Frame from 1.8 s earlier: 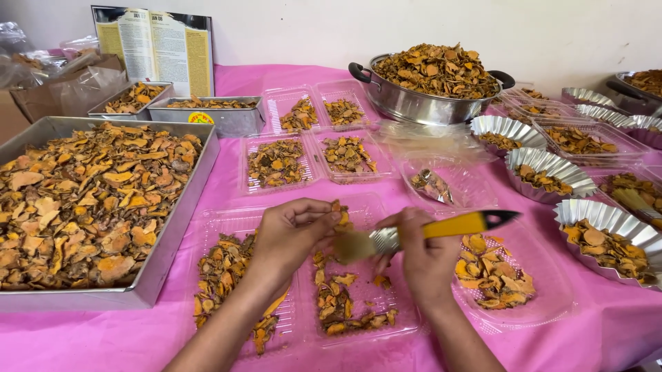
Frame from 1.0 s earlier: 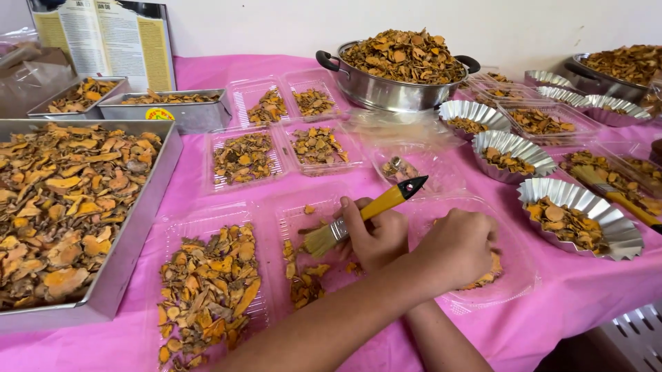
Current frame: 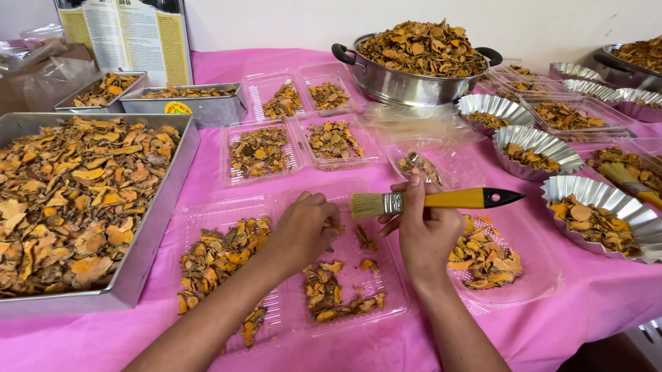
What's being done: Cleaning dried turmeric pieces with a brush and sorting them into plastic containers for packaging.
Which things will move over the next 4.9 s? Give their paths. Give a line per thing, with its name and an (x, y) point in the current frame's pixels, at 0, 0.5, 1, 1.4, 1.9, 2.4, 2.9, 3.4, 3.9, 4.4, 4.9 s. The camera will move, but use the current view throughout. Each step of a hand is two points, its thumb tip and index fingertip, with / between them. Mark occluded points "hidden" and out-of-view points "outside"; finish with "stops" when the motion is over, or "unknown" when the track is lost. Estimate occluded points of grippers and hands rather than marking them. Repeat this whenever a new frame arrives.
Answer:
yellow-handled brush: (434, 200) (430, 205) (433, 207) (430, 203) (415, 210) (416, 210) (442, 208) (437, 209) (450, 214) (447, 219) (402, 214)
small orange turmeric chip: hidden (341, 203) (336, 202) (339, 215) (331, 207) (328, 197) (338, 206) (335, 207) (340, 206) (340, 206) (527, 305)
left hand: (335, 237)/(335, 228) (343, 213)/(339, 205) (337, 210)/(334, 206) (343, 222)/(341, 215) (333, 217)/(339, 214) (332, 206)/(336, 203) (338, 218)/(343, 211) (331, 222)/(340, 215) (340, 214)/(351, 206) (337, 213)/(350, 205) (509, 292)/(524, 290)
right hand: (419, 180)/(395, 191) (423, 182)/(392, 194) (426, 187)/(392, 195) (419, 183)/(385, 198) (403, 189)/(376, 211) (404, 190)/(377, 209) (429, 186)/(394, 198) (420, 188)/(392, 198) (439, 192)/(400, 202) (429, 196)/(393, 207) (383, 197)/(367, 216)

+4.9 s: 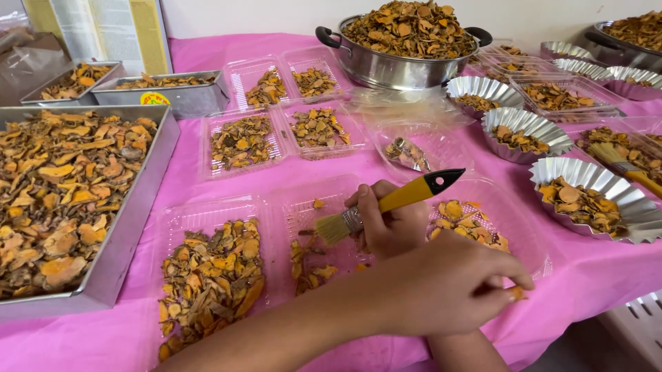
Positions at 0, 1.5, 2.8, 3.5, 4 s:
yellow-handled brush: (388, 204) (397, 195) (394, 200) (420, 201) (413, 200)
left hand: (497, 281)/(513, 278) (308, 311)/(318, 303) (311, 272)/(322, 269) (314, 224)/(313, 205) (313, 224)/(313, 209)
right hand: (368, 186)/(352, 207) (374, 179)/(357, 201) (371, 185)/(355, 205) (404, 179)/(377, 192) (390, 180)/(366, 195)

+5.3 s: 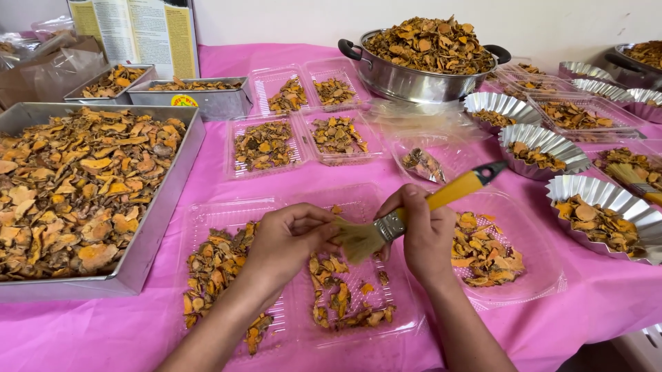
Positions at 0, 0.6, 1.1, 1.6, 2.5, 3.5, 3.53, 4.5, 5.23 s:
yellow-handled brush: (427, 205) (430, 211) (441, 202) (437, 202) (425, 198) (411, 208) (410, 210) (418, 215) (409, 215)
tiny dried turmeric fragment: (336, 224) (335, 226) (339, 220) (344, 212) hidden hidden hidden hidden hidden
left hand: (337, 234)/(338, 222) (336, 233)/(338, 217) (330, 224)/(341, 210) (343, 222)/(343, 204) (333, 297)/(340, 270) (324, 243)/(327, 230) (323, 243)/(327, 230) (317, 232)/(318, 221) (322, 234)/(324, 217)
right hand: (421, 187)/(391, 206) (417, 191)/(383, 213) (431, 181)/(395, 195) (421, 181)/(389, 203) (409, 179)/(382, 202) (393, 192)/(369, 211) (393, 193)/(369, 213) (388, 204)/(366, 216) (394, 197)/(369, 217)

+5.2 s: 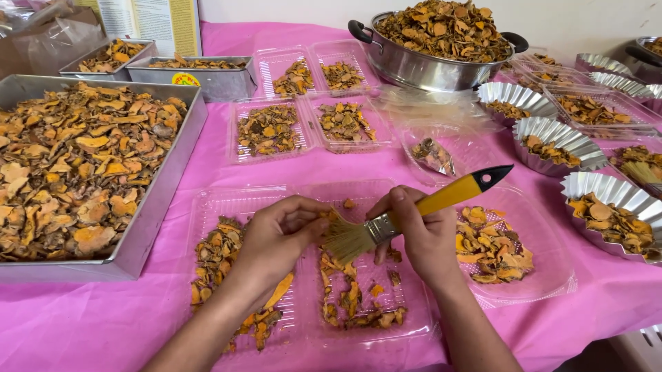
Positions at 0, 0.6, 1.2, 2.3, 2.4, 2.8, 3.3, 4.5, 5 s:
yellow-handled brush: (419, 209) (439, 200) (434, 198) (391, 199) (392, 198) (420, 190) (416, 193) (428, 211) (434, 206)
bright orange turmeric slice: (328, 216) (332, 203) (336, 211) (529, 255) hidden hidden hidden hidden hidden
left hand: (327, 225)/(329, 207) (328, 205)/(327, 188) (330, 216)/(332, 202) (524, 233)/(542, 234) (515, 231)/(531, 233) (344, 262)/(344, 249) (331, 245)/(341, 239) (336, 205)/(341, 196) (334, 214)/(336, 207)
right hand: (405, 189)/(377, 210) (428, 177)/(396, 194) (411, 180)/(388, 199) (376, 185)/(370, 200) (377, 184)/(370, 199) (397, 175)/(382, 193) (396, 176)/(381, 193) (416, 190)/(386, 209) (435, 187)/(396, 199)

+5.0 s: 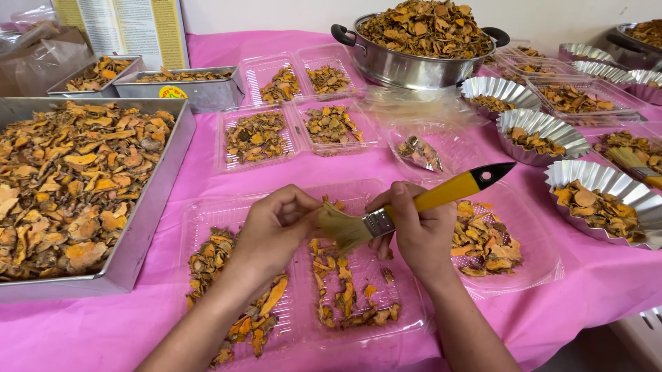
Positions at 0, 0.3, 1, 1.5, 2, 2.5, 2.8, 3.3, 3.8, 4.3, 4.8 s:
yellow-handled brush: (416, 204) (413, 205) (404, 186) (400, 193) (438, 202) (430, 199) (430, 196) (444, 193) (428, 199) (421, 191) (411, 191)
thin orange turmeric sliver: hidden hidden hidden hidden (337, 199) (341, 194) (348, 185) (346, 203) (345, 180) hidden hidden
left hand: (321, 217)/(323, 210) (326, 208)/(324, 198) (463, 231)/(464, 234) (332, 258)/(325, 258) (336, 221)/(336, 214) (333, 216)/(333, 207) (329, 201)/(334, 192) (336, 202)/(345, 191) (337, 200)/(341, 188) (413, 248)/(438, 237) (410, 237)/(431, 230)
right hand: (415, 184)/(379, 198) (397, 185)/(371, 207) (374, 181)/(380, 211) (383, 179)/(369, 195) (421, 178)/(385, 188) (422, 177)/(391, 191) (421, 177)/(385, 187) (443, 175)/(403, 179) (428, 180)/(394, 191) (398, 174)/(377, 192) (385, 179)/(379, 192)

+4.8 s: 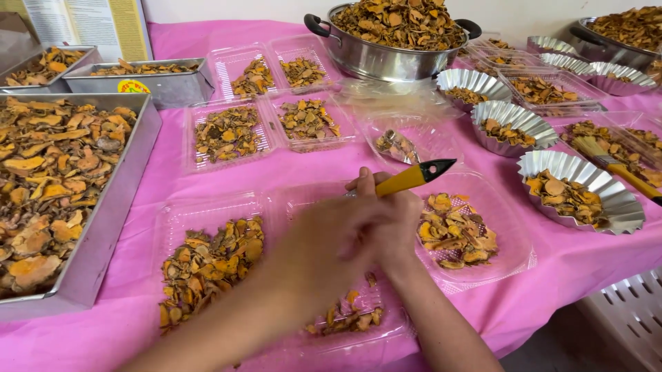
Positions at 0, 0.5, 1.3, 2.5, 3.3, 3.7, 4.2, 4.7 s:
yellow-handled brush: (387, 186) (381, 193) (412, 209) (406, 194) (383, 196) (369, 201) (377, 194) (378, 195)
curved dried turmeric strip: hidden hidden (312, 204) (307, 205) (321, 180) hidden hidden hidden
left hand: (386, 235)/(407, 226) (286, 274)/(295, 269) (309, 209)/(306, 203) (303, 212)/(305, 200) (326, 191)/(327, 179) (474, 211)/(473, 226) (308, 299)/(319, 265) (284, 260)/(301, 257)
right hand: (360, 175)/(355, 189) (360, 177)/(346, 190) (392, 181)/(360, 190) (385, 173)/(355, 189) (365, 182)/(347, 212) (346, 188)/(335, 211) (358, 179)/(340, 195) (357, 179)/(340, 196)

